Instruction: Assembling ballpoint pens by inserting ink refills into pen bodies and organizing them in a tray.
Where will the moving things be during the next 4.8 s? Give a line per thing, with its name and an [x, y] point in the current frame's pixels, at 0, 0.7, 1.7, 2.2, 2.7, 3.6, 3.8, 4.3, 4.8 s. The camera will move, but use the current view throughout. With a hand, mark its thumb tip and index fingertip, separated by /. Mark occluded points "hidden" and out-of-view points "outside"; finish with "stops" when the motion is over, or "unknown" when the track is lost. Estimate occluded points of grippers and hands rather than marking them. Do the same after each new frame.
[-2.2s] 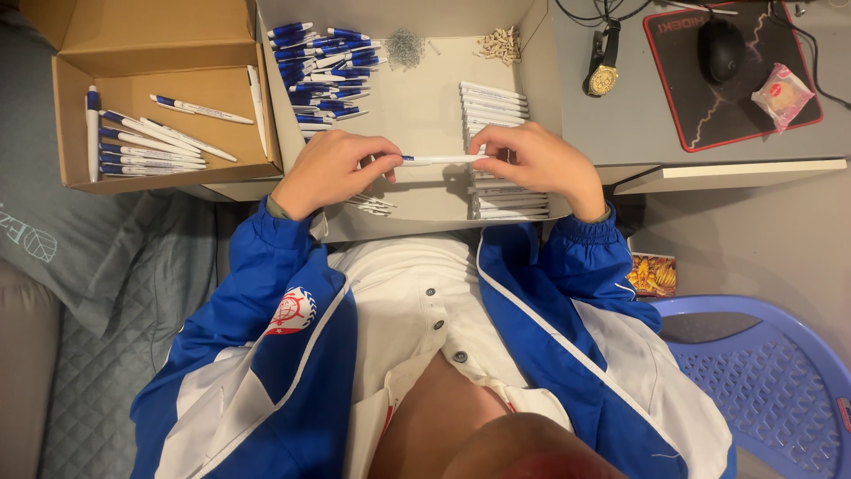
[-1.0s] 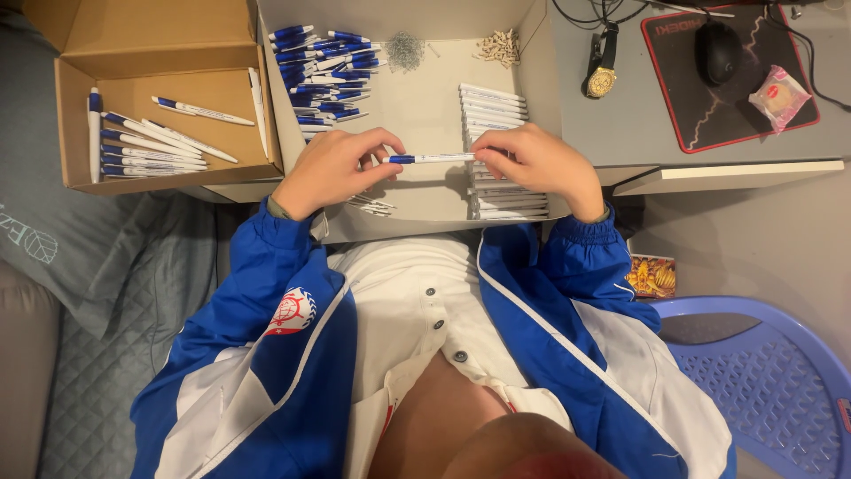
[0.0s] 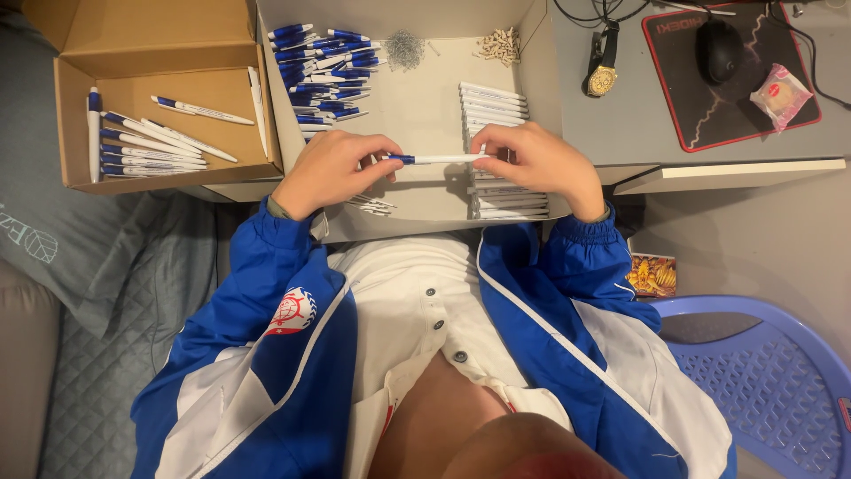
blue and white pen top: [398, 158] [396, 161] [400, 158] [401, 159] [401, 158] [397, 156] [399, 155] [403, 155] [396, 138]
left hand: [394, 161]/[402, 158] [399, 171]/[402, 150] [393, 158]/[400, 161] [392, 150]/[390, 176] [399, 156]/[406, 160] [393, 158]/[399, 158] [393, 158]/[399, 160] [391, 151]/[392, 170] [387, 146]/[396, 139]

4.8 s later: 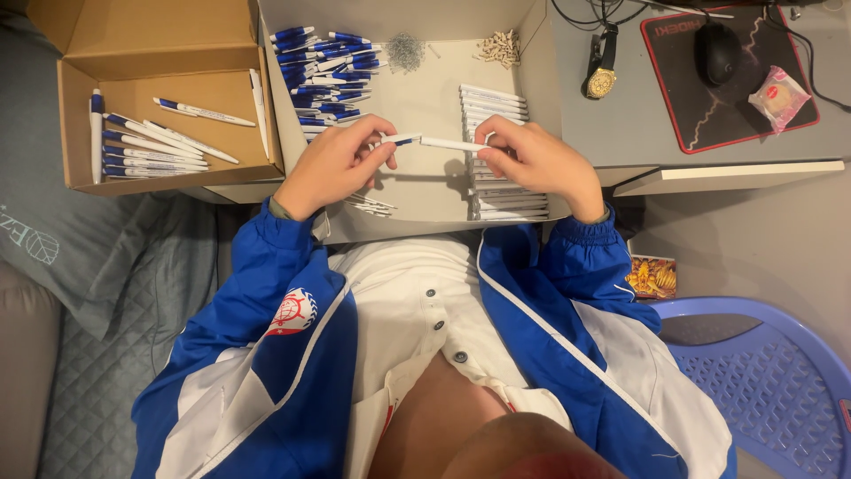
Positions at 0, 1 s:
white pen barrel: [455, 144] [480, 105]
blue and white pen top: [396, 140] [381, 123]
left hand: [388, 148]/[396, 140] [369, 133]/[381, 125]
right hand: [485, 151]/[479, 146] [494, 132]/[486, 130]

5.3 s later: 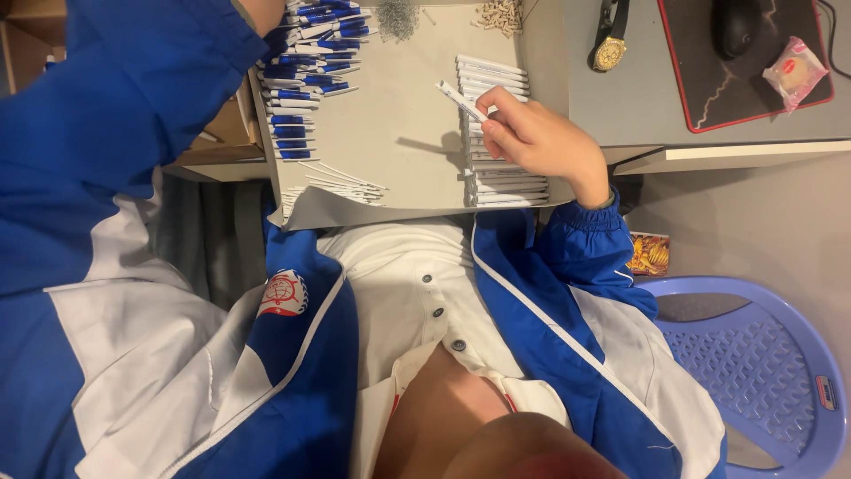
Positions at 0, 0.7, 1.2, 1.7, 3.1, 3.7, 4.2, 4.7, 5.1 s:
white pen barrel: [464, 102] [460, 107] [455, 113] [469, 128] [489, 131] [499, 134] stops
thin white ink refill: hidden hidden hidden hidden hidden [453, 137] [434, 143] [379, 147] [343, 154]
right hand: [485, 124]/[487, 122] [485, 127]/[485, 123] [481, 131]/[481, 125] [481, 135]/[481, 129] [490, 144]/[453, 119] [475, 140]/[473, 147] [477, 139]/[476, 148] [478, 138]/[474, 139] [477, 139]/[475, 140]

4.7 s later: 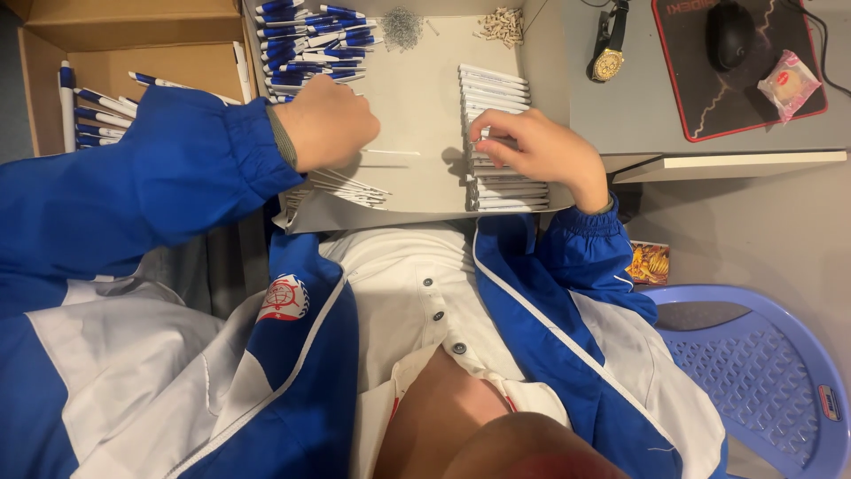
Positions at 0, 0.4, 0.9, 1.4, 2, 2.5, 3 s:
white pen barrel: [500, 136] [499, 136] [497, 137] [491, 131] [459, 136] stops
thin white ink refill: [383, 152] [348, 159] [331, 172] hidden hidden hidden hidden
left hand: [331, 125]/[330, 144] [302, 131]/[301, 143] [295, 139]/[295, 148] [309, 157]/[306, 155] [438, 163]/[446, 149] [444, 154]/[466, 155] [438, 145]/[443, 157]
right hand: [481, 144]/[476, 145] [479, 145]/[477, 146] [481, 144]/[470, 145] [489, 142]/[460, 127] [468, 139]/[449, 133] [475, 128]/[467, 135] [468, 135]/[482, 136]

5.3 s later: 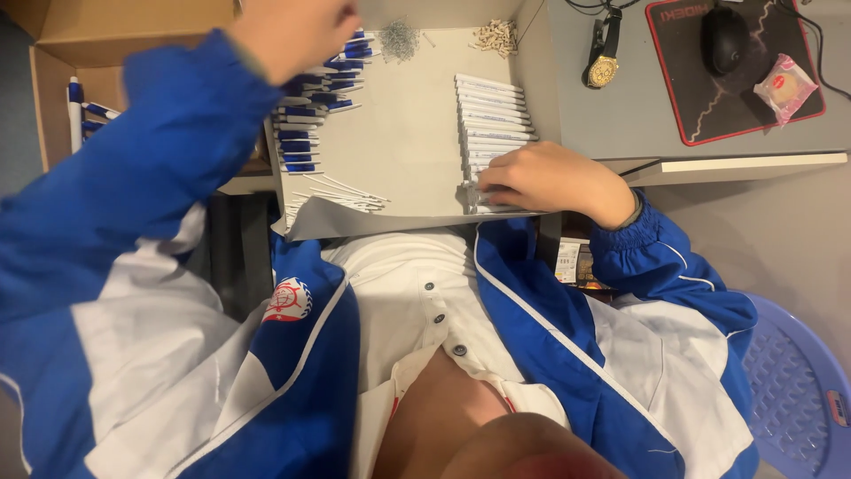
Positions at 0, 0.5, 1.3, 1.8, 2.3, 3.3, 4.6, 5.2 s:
white pen with blue grip: [167, 138] [167, 138] [197, 125] [203, 117] [178, 84] [370, 135] [402, 142] [410, 153]
left hand: [353, 16]/[342, 20] [178, 69]/[153, 53] [157, 120]/[183, 108] [197, 118]/[201, 108] [188, 82]/[175, 82] [350, 142]/[371, 128] [369, 146]/[398, 129] [378, 160]/[402, 140]
right hand: [491, 197]/[492, 192] [488, 173]/[488, 171] [482, 171]/[488, 165] [479, 158]/[477, 161] [478, 157]/[475, 161] [477, 156]/[472, 155] [473, 154]/[464, 151] [470, 156]/[464, 160]

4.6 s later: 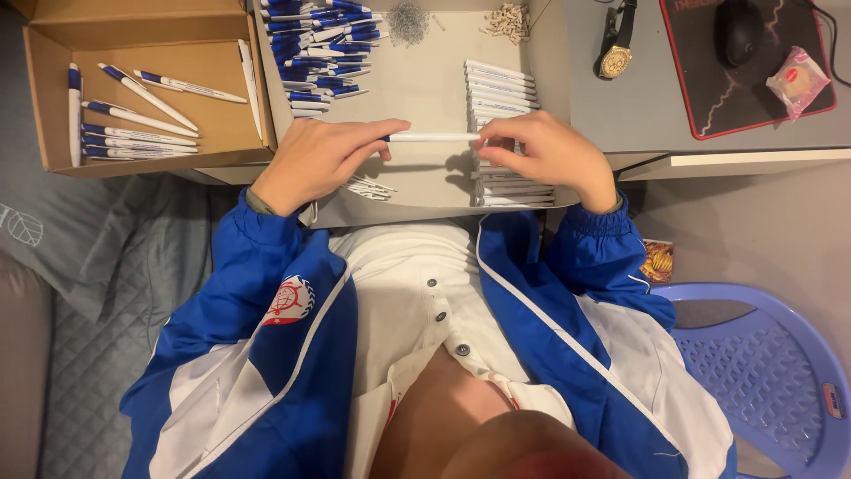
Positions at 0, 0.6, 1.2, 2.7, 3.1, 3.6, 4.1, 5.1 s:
white pen with blue grip: [416, 137] [424, 148] [436, 143] stops
left hand: [377, 139]/[407, 122] [386, 153]/[411, 133] [388, 151]/[399, 138] [389, 151]/[400, 139] [393, 155]/[400, 136] [394, 151]/[399, 141] [390, 145]/[397, 154] [389, 143]/[397, 156]
right hand: [483, 148]/[474, 145] [480, 150]/[474, 155] [496, 138]/[496, 158] [485, 133]/[500, 161] [488, 131]/[508, 164] [487, 129]/[516, 160] [485, 132]/[518, 159] [485, 133]/[510, 158]

